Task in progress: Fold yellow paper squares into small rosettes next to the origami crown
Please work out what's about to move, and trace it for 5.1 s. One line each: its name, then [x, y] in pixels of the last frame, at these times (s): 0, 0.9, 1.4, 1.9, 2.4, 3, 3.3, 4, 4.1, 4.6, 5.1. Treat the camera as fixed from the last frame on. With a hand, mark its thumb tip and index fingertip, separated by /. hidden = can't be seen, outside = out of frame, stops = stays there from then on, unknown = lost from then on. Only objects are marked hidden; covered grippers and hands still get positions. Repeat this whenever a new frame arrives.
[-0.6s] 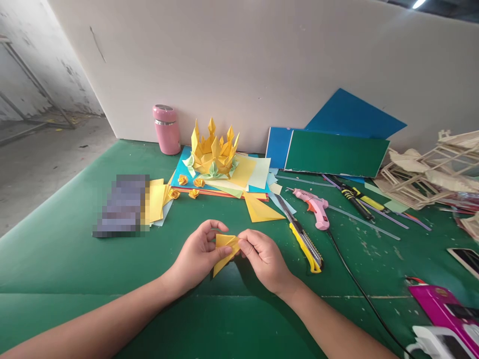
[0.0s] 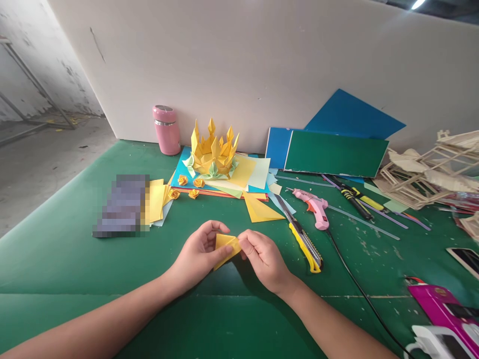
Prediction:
folded yellow paper: [226, 247] [229, 235] [230, 234] [226, 234] [226, 236] [225, 239] [226, 241] [226, 241] stops
left hand: [239, 245]/[227, 234] [229, 231]/[224, 225] [229, 230]/[228, 229] [229, 231]/[225, 230] [233, 240]/[233, 234] [234, 245]/[236, 239] [232, 244]/[235, 238] [234, 245]/[233, 237] [234, 245]/[233, 237] [236, 242]/[230, 234] [236, 241]/[231, 233]
right hand: [242, 237]/[245, 256] [238, 241]/[241, 233] [242, 239]/[245, 238] [238, 241]/[242, 249] [234, 244]/[236, 247] [231, 243]/[234, 252] [231, 244]/[232, 252] [231, 242]/[239, 251] [232, 241]/[240, 250] [230, 244]/[237, 251] [231, 247]/[247, 258]

